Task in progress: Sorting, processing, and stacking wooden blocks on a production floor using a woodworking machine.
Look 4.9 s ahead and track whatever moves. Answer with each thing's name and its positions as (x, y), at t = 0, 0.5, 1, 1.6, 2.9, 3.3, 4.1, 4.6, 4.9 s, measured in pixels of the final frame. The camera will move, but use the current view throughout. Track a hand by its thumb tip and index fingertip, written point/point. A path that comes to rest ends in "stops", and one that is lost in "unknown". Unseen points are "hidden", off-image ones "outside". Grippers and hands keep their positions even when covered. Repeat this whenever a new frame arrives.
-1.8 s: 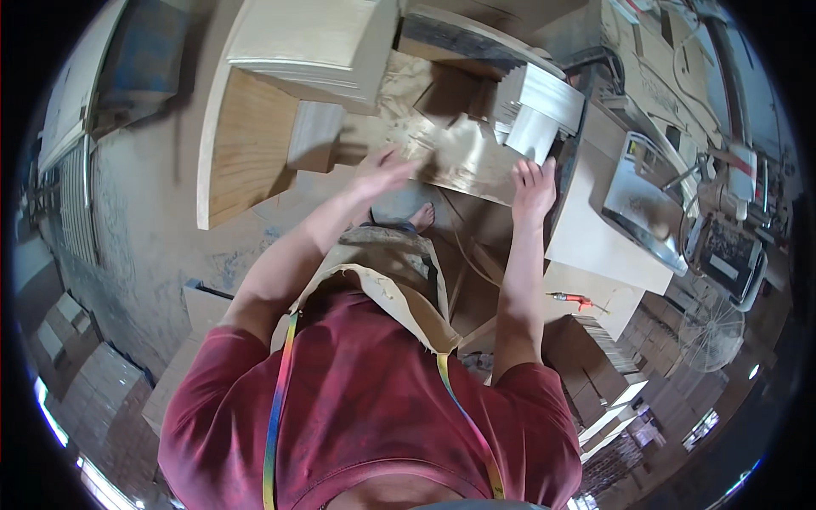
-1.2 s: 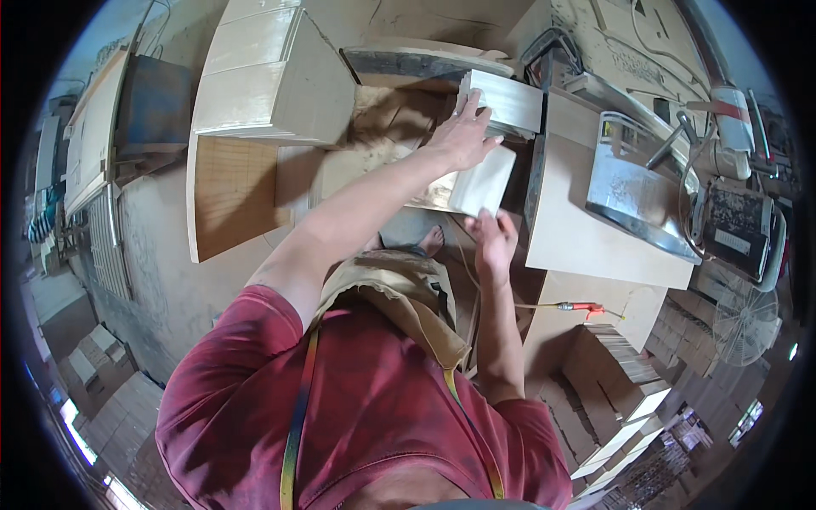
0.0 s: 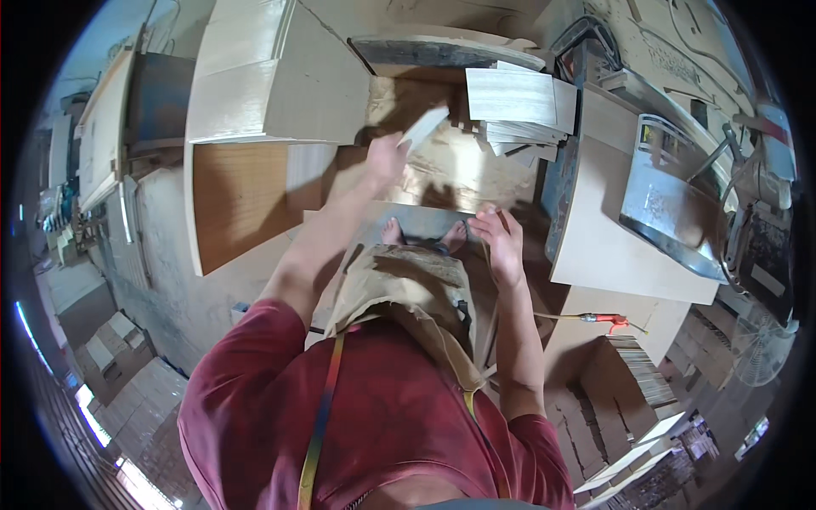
thick stack of thin wooden boards: (516, 101) (516, 101) (520, 96) (491, 96) (498, 227) (614, 252) (627, 262) (632, 261) (622, 255)
thin pale wooden board: (423, 129) (499, 115) (524, 89) (491, 94) (491, 238) hidden hidden hidden hidden
left hand: (408, 146)/(402, 138) (443, 104)/(434, 104) (496, 78)/(487, 79) (461, 91)/(462, 95) (440, 212)/(450, 173) (519, 239)/(580, 142) (500, 250)/(569, 156) (543, 236)/(574, 153) (549, 209)/(577, 154)
right hand: (488, 212)/(484, 203) (488, 141)/(480, 144) (538, 112)/(527, 121) (527, 121)/(521, 131) (492, 245)/(525, 203) (547, 290)/(630, 236) (524, 279)/(628, 258) (582, 311)/(624, 246) (608, 305)/(624, 239)

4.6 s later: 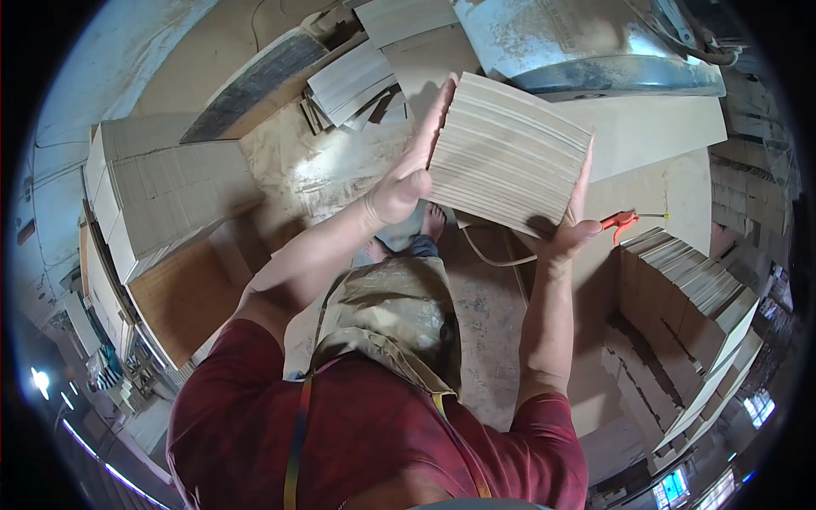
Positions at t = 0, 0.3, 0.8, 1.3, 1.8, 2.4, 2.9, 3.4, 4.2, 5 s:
thick stack of thin wooden boards: (509, 153) (506, 153) (505, 149) (505, 154) (478, 154) (501, 151) (553, 143) (272, 264) (222, 266) (156, 302)
left hand: (438, 192)/(452, 81) (433, 158)/(457, 79) (424, 147)/(450, 82) (429, 146)/(454, 87) (457, 143)/(465, 85) (513, 120)/(502, 75) (507, 108)/(490, 76) (368, 241)/(387, 219) (327, 204)/(331, 192) (263, 235)/(277, 218)
right hand: (557, 243)/(584, 138) (591, 218)/(582, 130) (631, 223)/(587, 142) (584, 217)/(567, 149) (507, 221)/(547, 106) (546, 189)/(551, 91) (573, 160)/(588, 79) (390, 164)/(389, 154) (343, 174)/(345, 172) (262, 220)/(292, 197)

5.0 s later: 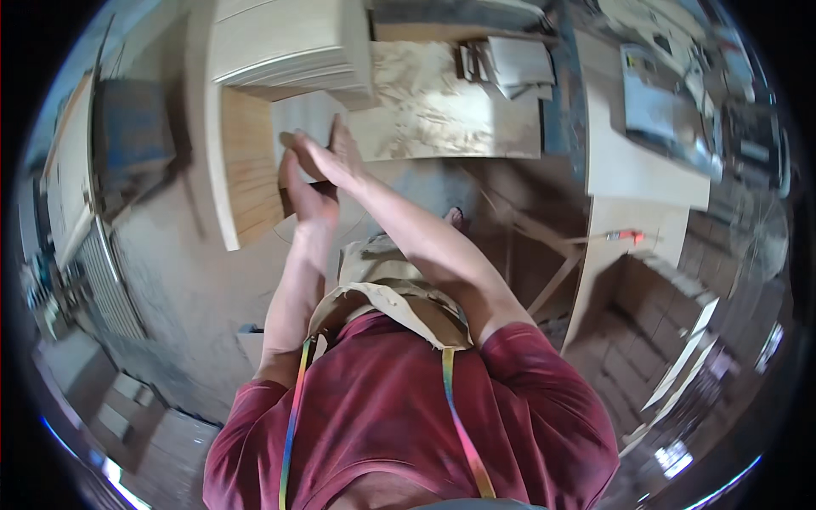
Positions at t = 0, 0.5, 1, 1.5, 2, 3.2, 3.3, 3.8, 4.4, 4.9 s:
smaller stack of thin wooden boards: (516, 64) (516, 64) (516, 64) (516, 64) (516, 64) (516, 64) (516, 64) (516, 64) (516, 64) (485, 72)
thin pale wooden board: hidden hidden hidden hidden (474, 286) (443, 260) (427, 260) (473, 134) (481, 73) (477, 80)
left hand: (286, 155)/(302, 144) (311, 248)/(316, 244) (332, 344)/(326, 340) (335, 352)/(329, 345) (333, 348)/(328, 339) (345, 314)/(337, 304) (367, 300)/(360, 293) (443, 152)/(444, 143) (448, 76)/(430, 66) (455, 84)/(410, 84)
right hand: (297, 138)/(326, 129) (403, 250)/(408, 251) (474, 272)/(481, 259) (479, 272)/(490, 254) (498, 283)/(505, 279) (445, 278)/(433, 271) (440, 274)/(422, 262) (488, 172)/(479, 163) (472, 118)/(467, 118) (542, 98)/(523, 102)

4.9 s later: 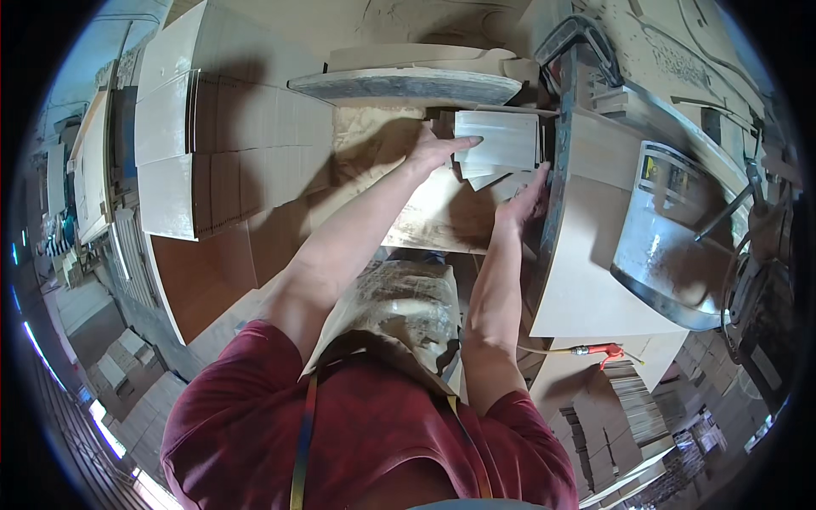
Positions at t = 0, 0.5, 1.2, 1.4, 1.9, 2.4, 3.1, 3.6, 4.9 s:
smaller stack of thin wooden boards: (495, 147) (482, 151) (468, 158) (469, 154) (476, 155) (466, 165) (492, 176) (458, 180) (603, 264)
thin pale wooden board: (496, 139) (483, 149) (470, 159) (471, 155) (481, 156) (471, 165) (505, 172) (471, 178) hidden
left hand: (473, 141)/(434, 128) (444, 149)/(431, 139) (449, 160)/(410, 136) (452, 165)/(410, 139) (449, 148)/(429, 148) (450, 166)/(408, 149) (497, 176)/(496, 189) (467, 185)/(468, 187) (517, 237)/(544, 137)
right hand: (552, 170)/(537, 166) (521, 160)/(526, 173) (519, 135)/(530, 128) (520, 141)/(526, 137) (509, 155)/(544, 156) (484, 150)/(523, 152) (516, 157)/(528, 161) (463, 167)/(496, 151) (561, 262)/(623, 217)

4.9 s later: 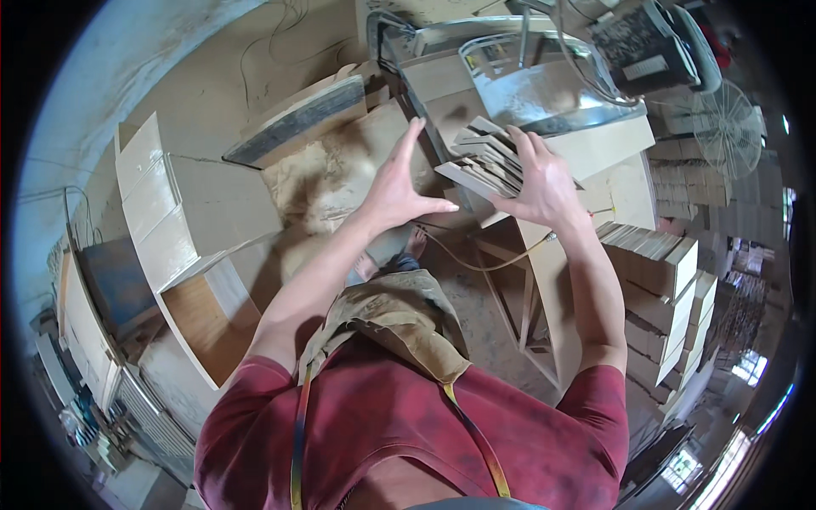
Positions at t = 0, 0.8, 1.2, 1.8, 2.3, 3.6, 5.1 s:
smaller stack of thin wooden boards: (490, 161) (453, 174) (483, 182) (484, 181) (476, 179) (484, 176) (281, 194)
left hand: (448, 204)/(415, 123) (435, 209)/(428, 124) (464, 219)/(452, 136) (467, 195)/(442, 136) (445, 188)/(429, 143) (482, 162)/(456, 140) (292, 212)/(309, 206)
right hand: (492, 196)/(508, 129) (459, 206)/(481, 140) (531, 207)/(531, 171) (539, 214)/(517, 190) (521, 213)/(513, 183) (509, 200)/(518, 151) (304, 164)/(304, 171)

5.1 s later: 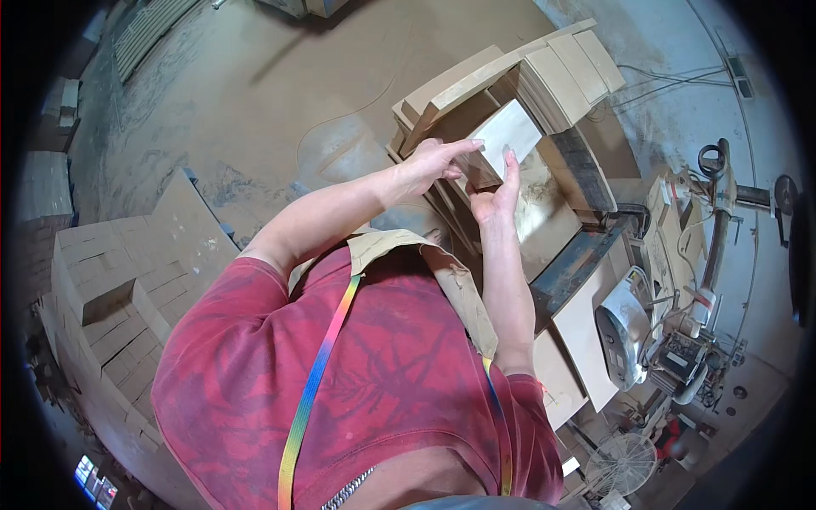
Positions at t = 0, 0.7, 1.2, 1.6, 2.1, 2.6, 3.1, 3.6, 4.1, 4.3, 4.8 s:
smaller stack of thin wooden boards: (500, 143) (486, 113) (501, 116) (508, 118) (518, 117) (508, 98) (501, 98) stops
left hand: (475, 150)/(469, 162) (443, 130)/(447, 138) (418, 112)/(426, 118) (436, 108)/(436, 114) (428, 98)/(422, 110) (419, 39)/(405, 48) (376, 54)/(351, 61) (380, 63)/(354, 63) (366, 74)/(344, 74) (372, 115)/(353, 113) (352, 173)/(358, 164)
right hand: (512, 155)/(494, 152) (462, 133)/(448, 162) (454, 106)/(440, 127) (446, 102)/(439, 133) (463, 117)/(448, 127) (409, 284)/(392, 283) (375, 257)/(361, 256) (373, 262)/(359, 259) (370, 267)/(356, 265) (365, 291)/(353, 289) (396, 323)/(385, 323)

